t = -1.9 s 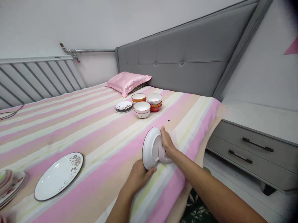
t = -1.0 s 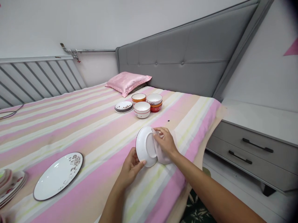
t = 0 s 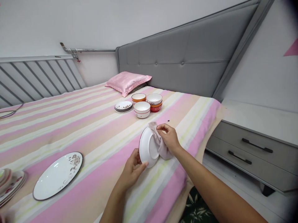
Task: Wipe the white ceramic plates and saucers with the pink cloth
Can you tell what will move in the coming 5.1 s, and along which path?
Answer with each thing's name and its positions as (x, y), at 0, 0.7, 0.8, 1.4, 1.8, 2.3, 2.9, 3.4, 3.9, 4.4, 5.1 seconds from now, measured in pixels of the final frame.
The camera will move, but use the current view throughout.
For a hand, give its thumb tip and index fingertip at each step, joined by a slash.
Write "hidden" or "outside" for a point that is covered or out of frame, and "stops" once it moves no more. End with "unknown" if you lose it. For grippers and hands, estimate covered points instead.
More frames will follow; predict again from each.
white floral saucer with dark rim: (149, 147) (146, 149) (145, 148) (140, 144) (140, 147) (141, 149) (145, 146) (144, 143) (144, 147) (142, 147) (145, 147)
pale pink cloth: (162, 144) (168, 140) (169, 141) (167, 143) (168, 143) (168, 138) (170, 140) (168, 142) (170, 141) (169, 140) (172, 141)
left hand: (148, 161)/(147, 153) (147, 161)/(146, 152) (146, 161)/(144, 150) (135, 155)/(135, 147) (131, 150)/(132, 147) (136, 152)/(135, 146) (143, 156)/(141, 143) (143, 156)/(140, 144) (143, 156)/(141, 145) (141, 154)/(138, 144) (144, 157)/(142, 145)
right hand: (158, 129)/(157, 129) (148, 140)/(141, 133) (145, 146)/(135, 142) (141, 159)/(132, 161) (149, 158)/(143, 163) (158, 148)/(154, 146) (157, 134)/(151, 127) (142, 149)/(133, 146) (153, 139)/(147, 137) (155, 151)/(151, 150) (156, 138)/(149, 136)

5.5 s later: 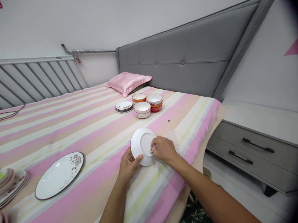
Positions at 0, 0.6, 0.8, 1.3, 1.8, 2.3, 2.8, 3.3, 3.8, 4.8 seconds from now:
white floral saucer with dark rim: (143, 147) (146, 147) (146, 147) (146, 147) (141, 145) (136, 142) (143, 143) (147, 146) (148, 144) (120, 136)
pale pink cloth: (170, 139) (172, 140) (173, 140) (172, 140) (169, 142) (170, 141) (173, 139) (171, 140) (169, 140) (166, 144)
left hand: (143, 155)/(140, 143) (145, 156)/(143, 146) (144, 156)/(142, 147) (145, 157)/(143, 146) (139, 152)/(137, 142) (127, 148)/(125, 141) (134, 151)/(136, 143) (142, 154)/(145, 147) (141, 154)/(144, 147) (119, 147)/(116, 141)
right hand: (156, 148)/(153, 149) (155, 138)/(148, 133) (157, 137)/(152, 130) (153, 136)/(147, 129) (144, 151)/(134, 149) (148, 149)/(140, 150) (159, 135)/(152, 128) (151, 141)/(140, 134) (160, 132)/(151, 123) (144, 155)/(133, 158)

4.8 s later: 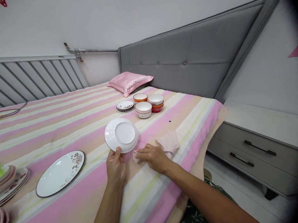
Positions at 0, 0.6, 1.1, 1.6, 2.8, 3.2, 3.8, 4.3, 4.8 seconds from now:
white floral saucer with dark rim: (122, 135) (139, 144) (138, 144) (134, 141) (120, 105) (123, 104) stops
white floral plate with dark rim: (61, 173) (61, 173) (61, 173) (61, 173) (61, 173) (61, 173) (61, 173) (57, 176) (69, 170)
pale pink cloth: (168, 144) (166, 149) (172, 143) (166, 148) (167, 145) (166, 143) (167, 145) (169, 151) (171, 153)
left hand: (120, 146)/(117, 140) (139, 160)/(143, 152) (134, 151)/(129, 149) (129, 151)/(125, 147) (118, 106)/(117, 108) (122, 105)/(120, 106) (121, 108)/(119, 109) (96, 159)/(82, 153) (77, 177)/(77, 175)
right hand: (145, 155)/(134, 157) (164, 134)/(158, 131) (154, 142)/(149, 141) (162, 137)/(158, 136) (162, 136)/(159, 135) (162, 135)/(158, 135) (162, 136)/(159, 135) (165, 140)/(162, 139) (166, 143)/(163, 141)

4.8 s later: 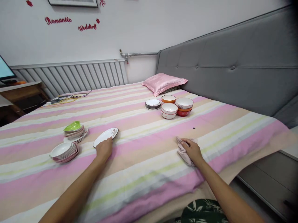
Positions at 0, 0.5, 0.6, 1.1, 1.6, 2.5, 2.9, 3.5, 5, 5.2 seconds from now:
white floral plate with dark rim: (106, 138) (145, 140) (153, 141) (153, 144) (156, 144) (165, 146) (166, 145) (164, 146) (163, 142) (163, 145)
pale pink cloth: (185, 153) (183, 150) (182, 150) (182, 146) (180, 133) (185, 144) (180, 143) (187, 145) (179, 146) (180, 147)
right hand: (183, 142)/(180, 140) (180, 140)/(179, 138) (180, 139)/(179, 138) (184, 129)/(182, 127) (182, 126)/(180, 124) (165, 137)/(163, 129) (158, 143)/(151, 135) (160, 141)/(161, 131) (150, 151)/(149, 138) (150, 150)/(149, 138)

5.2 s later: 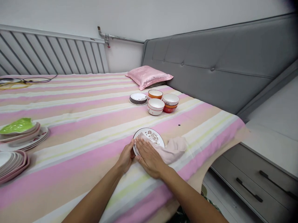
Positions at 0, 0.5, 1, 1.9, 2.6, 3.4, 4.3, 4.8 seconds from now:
white floral plate with dark rim: (149, 144) (149, 147) (147, 147) (148, 146) (139, 137) (144, 140) (142, 146) (142, 143)
pale pink cloth: (170, 150) (174, 148) (175, 149) (171, 151) (175, 149) (174, 149) (178, 148) (177, 149)
left hand: (136, 140)/(142, 142) (136, 140)/(144, 143) (136, 140)/(142, 141) (134, 139)/(142, 143) (130, 139)/(134, 138) (134, 139)/(138, 139) (134, 141)/(134, 137) (131, 138)/(131, 136)
right hand: (136, 157)/(135, 141) (143, 146)/(142, 135) (145, 146)/(149, 137) (135, 161)/(135, 146) (154, 142)/(151, 135) (159, 137)/(158, 141) (151, 140)/(150, 138) (154, 138)/(154, 137)

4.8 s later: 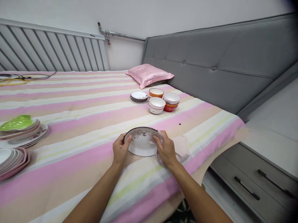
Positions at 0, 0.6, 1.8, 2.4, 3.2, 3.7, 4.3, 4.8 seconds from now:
white floral plate with dark rim: (143, 141) (140, 138) (143, 135) (146, 140) stops
pale pink cloth: (178, 147) (176, 147) (176, 147) (163, 145) (165, 147) (162, 146) stops
left hand: (132, 136)/(133, 134) (128, 135)/(129, 133) (130, 136)/(131, 133) (137, 140)/(137, 136) (133, 137)/(135, 136) stops
right hand: (156, 136)/(155, 135) (157, 140)/(154, 136) (157, 135)/(154, 133) (161, 135)/(157, 132) (159, 133)/(161, 125) (162, 132)/(162, 130) (164, 132)/(161, 129) (164, 133)/(162, 127)

